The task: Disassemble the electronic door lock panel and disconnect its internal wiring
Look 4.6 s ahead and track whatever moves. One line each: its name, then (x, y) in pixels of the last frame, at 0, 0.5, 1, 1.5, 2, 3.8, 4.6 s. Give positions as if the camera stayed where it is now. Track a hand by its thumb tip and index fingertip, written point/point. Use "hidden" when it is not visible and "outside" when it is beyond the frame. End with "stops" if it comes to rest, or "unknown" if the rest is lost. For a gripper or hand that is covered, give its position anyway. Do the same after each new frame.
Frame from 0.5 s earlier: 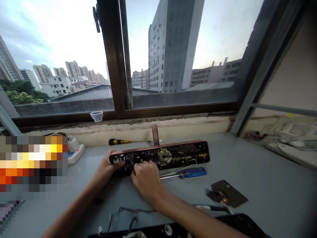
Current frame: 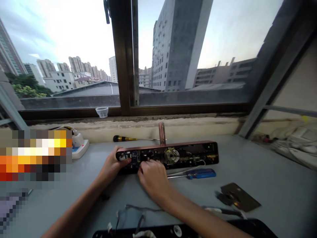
thin grey cable with white connectors: (145, 209) (145, 209) (133, 206) (141, 172) hidden hidden hidden
right hand: (142, 168)/(141, 172) (141, 168)/(144, 172) (136, 207)/(136, 208) (140, 173)/(139, 179) (137, 166)/(137, 171) (140, 170)/(136, 169) (139, 169)/(136, 170)

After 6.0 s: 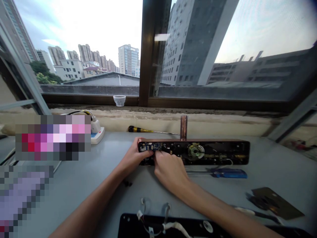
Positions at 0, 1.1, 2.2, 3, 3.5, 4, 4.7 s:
right hand: (160, 159)/(156, 161) (159, 159)/(156, 160) (158, 159)/(156, 164) (160, 168)/(157, 171) (162, 158)/(159, 162) stops

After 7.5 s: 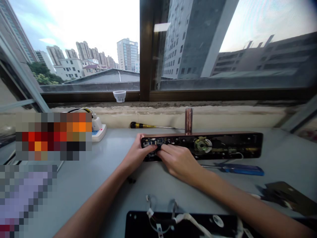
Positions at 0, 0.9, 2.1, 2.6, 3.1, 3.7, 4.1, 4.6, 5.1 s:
thin grey cable with white connectors: hidden hidden (178, 152) (181, 144) (180, 142) (183, 146) (187, 149) (183, 153) (181, 152)
left hand: (155, 145)/(151, 138) (156, 145)/(151, 139) (165, 144)/(162, 152) (167, 146)/(164, 155) (161, 144)/(158, 154) (164, 145)/(161, 154) (165, 152)/(164, 155) (162, 150)/(159, 154) (168, 147)/(164, 155)
right hand: (163, 156)/(161, 158) (165, 158)/(159, 157) (199, 163)/(194, 164) (201, 151)/(195, 150) (206, 159)/(198, 150) (205, 146)/(202, 146) (210, 145)/(204, 145) (202, 151)/(196, 151) (196, 153)/(195, 158)

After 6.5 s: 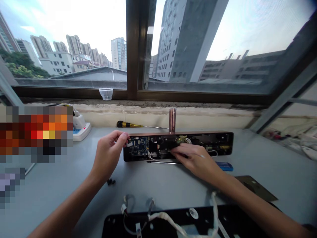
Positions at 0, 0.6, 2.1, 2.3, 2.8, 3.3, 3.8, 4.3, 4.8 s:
thin grey cable with white connectors: (175, 158) (182, 168) (185, 156) (186, 157) (179, 151) (187, 151) (185, 156) (181, 158) (181, 158)
left hand: (127, 134)/(129, 142) (128, 134)/(130, 142) (126, 133)/(124, 131) (133, 140)/(130, 134) (134, 145)/(132, 136) stops

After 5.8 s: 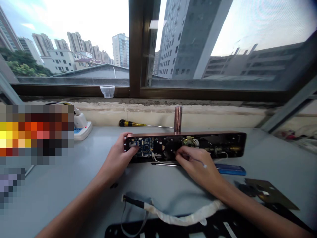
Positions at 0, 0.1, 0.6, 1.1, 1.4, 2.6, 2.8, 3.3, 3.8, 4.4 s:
thin grey cable with white connectors: (192, 159) (193, 159) (189, 160) (186, 158) (186, 160) (190, 161) (192, 161) (191, 160) (190, 163) (185, 164)

